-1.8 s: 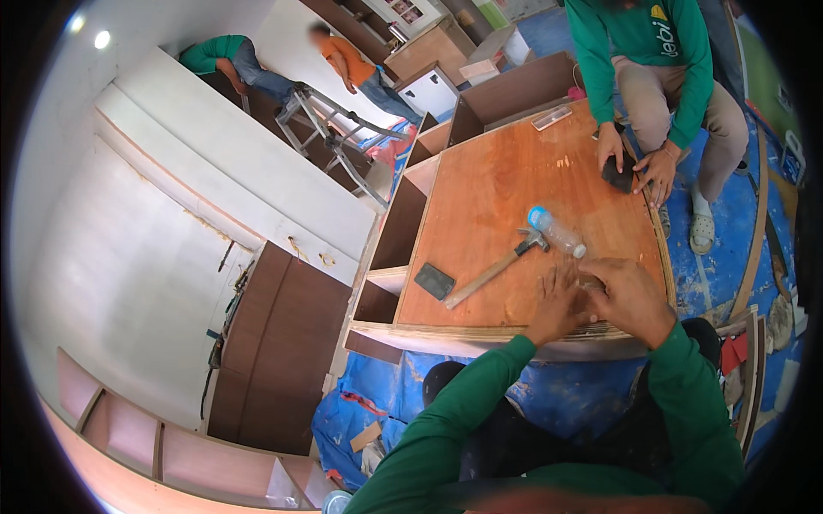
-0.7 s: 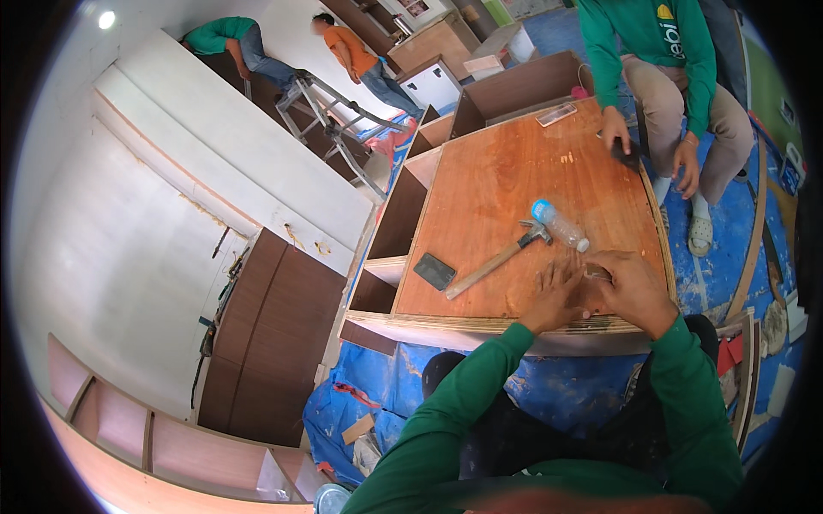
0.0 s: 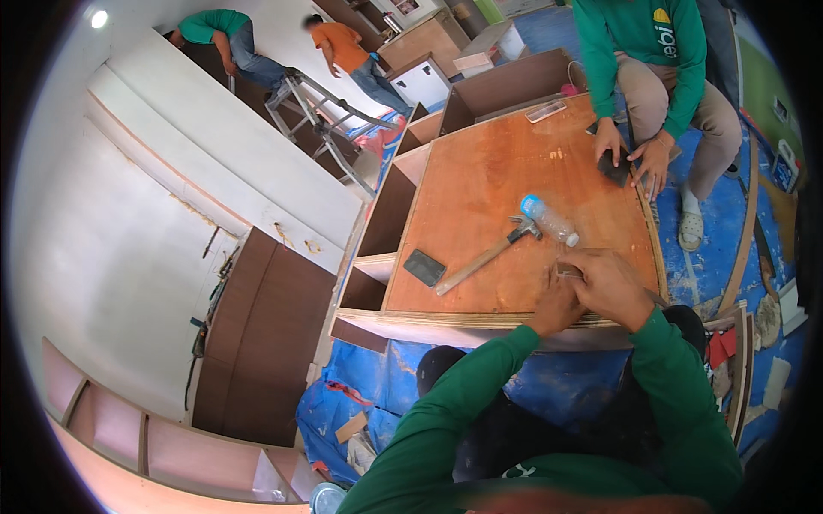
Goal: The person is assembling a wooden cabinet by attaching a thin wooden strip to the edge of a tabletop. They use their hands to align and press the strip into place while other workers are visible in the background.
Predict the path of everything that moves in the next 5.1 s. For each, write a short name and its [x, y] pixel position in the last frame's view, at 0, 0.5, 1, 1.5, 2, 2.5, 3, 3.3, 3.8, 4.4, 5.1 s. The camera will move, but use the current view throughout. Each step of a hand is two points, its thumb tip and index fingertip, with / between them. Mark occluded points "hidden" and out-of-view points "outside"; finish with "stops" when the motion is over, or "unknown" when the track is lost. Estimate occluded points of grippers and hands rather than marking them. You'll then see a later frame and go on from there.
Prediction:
thin brown wooden strip: [613, 283] [631, 283] [638, 285] [619, 284] [618, 282] [626, 289] [611, 289] [606, 291] [611, 288] stops
left hand: [587, 305]/[585, 280] [575, 309]/[574, 262] [565, 309]/[568, 260] [571, 314]/[580, 281] [575, 347]/[580, 308] [570, 351]/[572, 310] [578, 344]/[581, 301] [572, 333]/[581, 304] [567, 335]/[584, 311] [576, 342]/[584, 310] [573, 345]/[581, 312]
right hand: [574, 279]/[566, 261] [592, 269]/[590, 259] [599, 267]/[597, 260] [575, 276]/[569, 260] [579, 278]/[570, 261] [583, 285]/[577, 269] [570, 286]/[564, 276] [567, 289]/[559, 279] [568, 289]/[561, 277] [569, 288]/[562, 277] [572, 292]/[568, 278]

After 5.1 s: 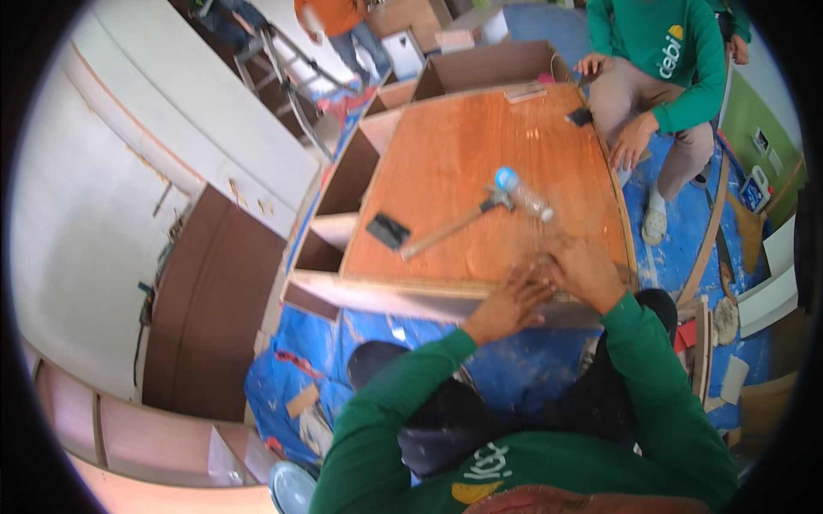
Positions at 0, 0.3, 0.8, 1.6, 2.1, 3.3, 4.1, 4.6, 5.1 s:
thin brown wooden strip: [592, 267] [562, 263] [574, 275] [599, 273] [583, 250] [593, 261] stops
left hand: [542, 319]/[550, 286] [517, 316]/[513, 299] [510, 306]/[508, 290] [514, 306]/[517, 284] [521, 306]/[520, 280] [519, 307]/[515, 284] stops
right hand: [547, 263]/[544, 250] [485, 282]/[493, 270] [503, 274]/[507, 275] [533, 286]/[536, 276] [532, 273]/[526, 262] [535, 292]/[523, 273] stops

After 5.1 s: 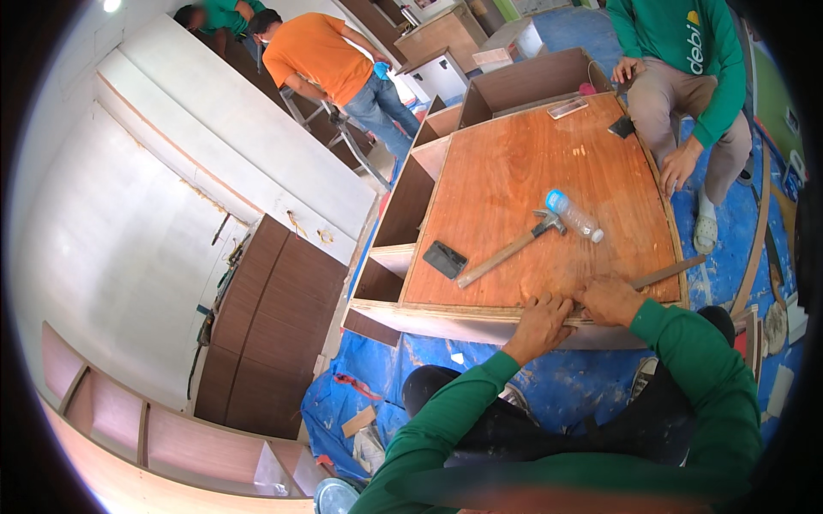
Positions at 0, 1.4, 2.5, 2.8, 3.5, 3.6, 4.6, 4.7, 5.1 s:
thin brown wooden strip: [640, 281] [663, 283] [711, 295] [708, 290] [691, 299] [680, 297] [683, 296] [675, 299] [678, 292]
left hand: [570, 331]/[568, 306] [559, 318]/[569, 296] [582, 328]/[588, 293] stops
right hand: [585, 317]/[581, 299] [593, 302]/[587, 295] [636, 310]/[634, 308] [637, 308]/[639, 306] [631, 307]/[630, 306] [623, 304]/[621, 303] stops

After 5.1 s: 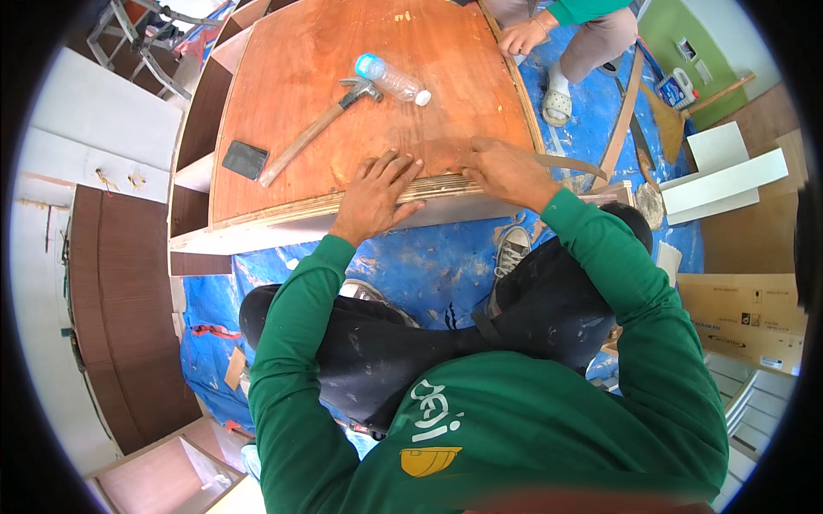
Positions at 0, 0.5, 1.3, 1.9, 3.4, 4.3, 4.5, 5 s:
left hand: [422, 203]/[418, 160] [426, 203]/[422, 161] [431, 212]/[445, 169] [414, 217]/[429, 177] [482, 198]/[442, 157] [480, 195]/[443, 156] [478, 202]/[445, 162] [473, 196]/[441, 158]
right hand: [465, 174]/[464, 168] [456, 172]/[460, 162] [474, 127]/[468, 118] stops

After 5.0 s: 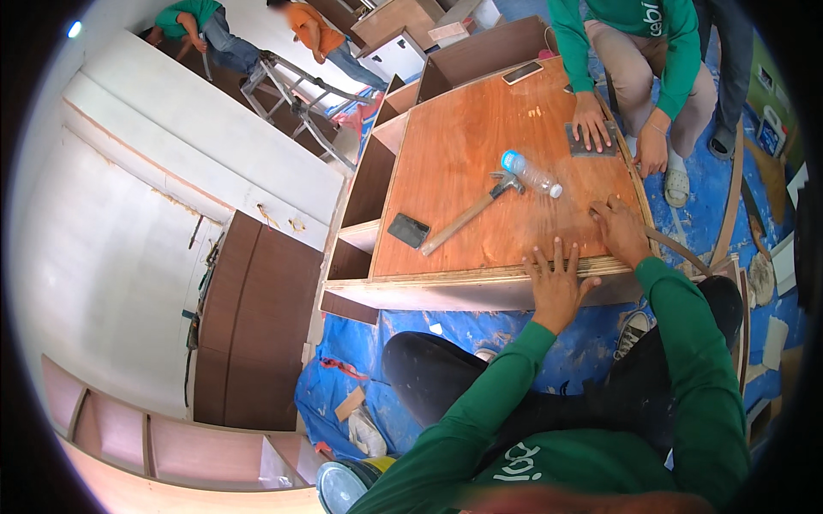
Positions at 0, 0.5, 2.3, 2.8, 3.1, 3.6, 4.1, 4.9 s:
left hand: [597, 280]/[572, 244] [595, 287]/[569, 252] [567, 250]/[539, 214] [571, 251]/[539, 216] [570, 237]/[538, 210] [576, 248]/[537, 217] [557, 232]/[528, 212] [558, 233]/[552, 224]

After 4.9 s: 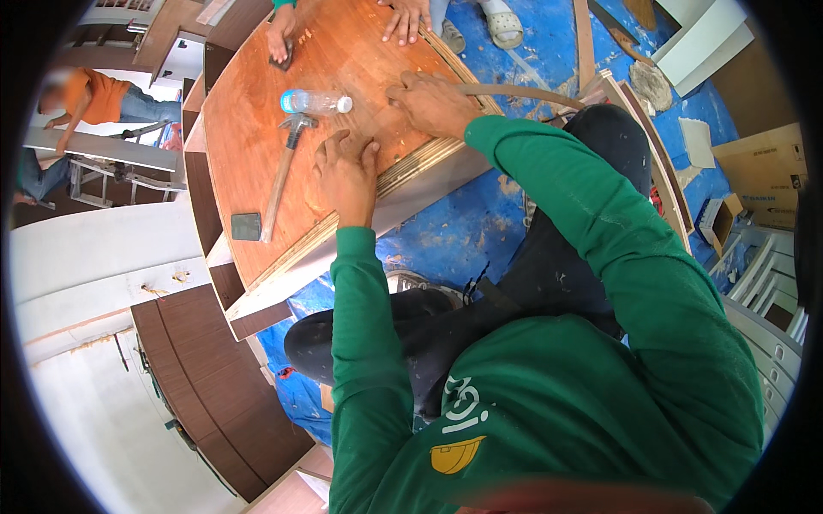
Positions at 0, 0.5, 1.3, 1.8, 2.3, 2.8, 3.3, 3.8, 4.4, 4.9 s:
thin brown wooden strip: [489, 89] [483, 90] [404, 84] stops
left hand: [370, 145]/[361, 139] [382, 196]/[381, 205] [426, 254]/[437, 236] [442, 246]/[450, 226] [430, 249]/[434, 232] [428, 252]/[435, 232] [432, 255]/[439, 233] [434, 256]/[442, 233] [438, 258]/[445, 238] [441, 258]/[448, 238]
right hand: [400, 106]/[395, 99] [397, 108]/[390, 100] [406, 189]/[383, 162] [403, 191]/[383, 162] [405, 200]/[385, 170] [400, 197]/[383, 163] [401, 198]/[380, 166] [401, 200]/[381, 169] [396, 202]/[375, 164] [409, 222]/[383, 178]

